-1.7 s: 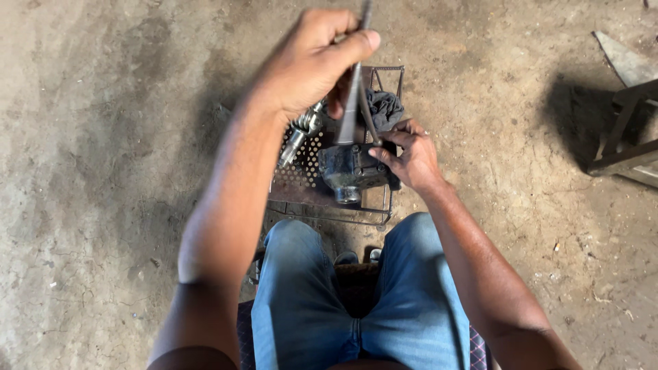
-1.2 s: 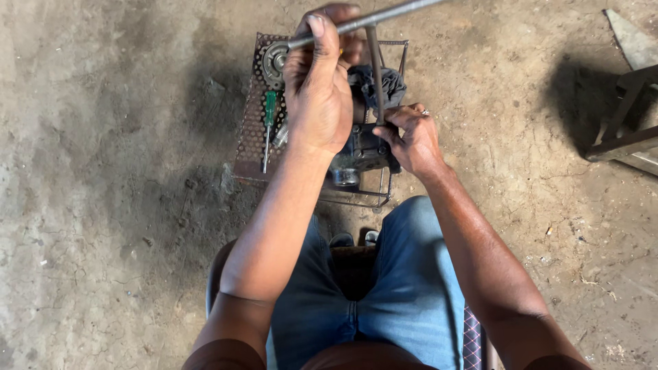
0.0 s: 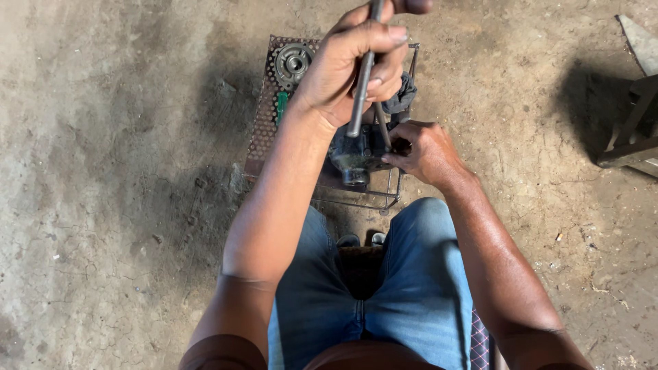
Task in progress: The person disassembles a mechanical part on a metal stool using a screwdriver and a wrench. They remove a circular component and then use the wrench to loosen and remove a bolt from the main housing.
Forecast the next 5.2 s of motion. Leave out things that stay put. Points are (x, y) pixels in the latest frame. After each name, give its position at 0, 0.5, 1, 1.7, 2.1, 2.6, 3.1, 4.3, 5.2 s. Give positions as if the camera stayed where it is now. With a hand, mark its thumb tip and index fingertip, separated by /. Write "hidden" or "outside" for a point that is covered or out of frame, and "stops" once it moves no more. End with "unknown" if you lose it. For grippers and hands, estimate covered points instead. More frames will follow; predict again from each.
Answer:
metal T-handle socket wrench: (374, 90) (363, 91) (368, 91) (359, 96) (339, 102) (331, 93) (337, 105) (216, 72) (365, 70)
left hand: (395, 33)/(420, 17) (388, 41)/(422, 32) (383, 24)/(391, 25) (352, 70)/(347, 53) (332, 81)/(326, 59) (317, 71)/(317, 40) (338, 92)/(316, 81) (264, 85)/(255, 85) (362, 105)/(351, 88)
right hand: (386, 161)/(393, 141) (389, 158)/(396, 140) (389, 158)/(393, 138) (389, 155)/(384, 135) (368, 163)/(370, 139) (366, 162)/(368, 143) (365, 164)/(370, 143) (392, 156)/(400, 142) (390, 157)/(392, 144)

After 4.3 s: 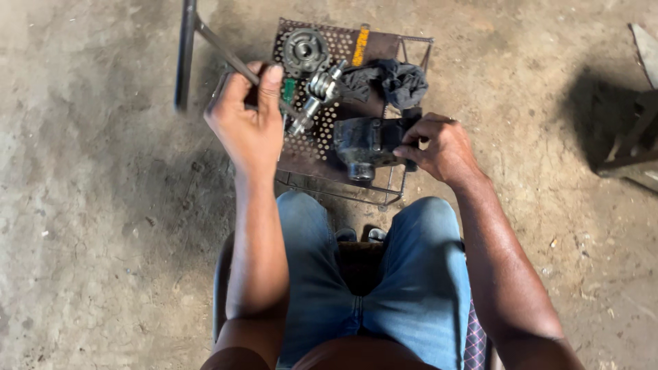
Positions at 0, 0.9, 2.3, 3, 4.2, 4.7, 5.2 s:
metal T-handle socket wrench: (228, 57) (374, 64) (359, 85) stops
left hand: (276, 73)/(267, 73) (369, 99)/(359, 81) (375, 155)/(368, 147) stops

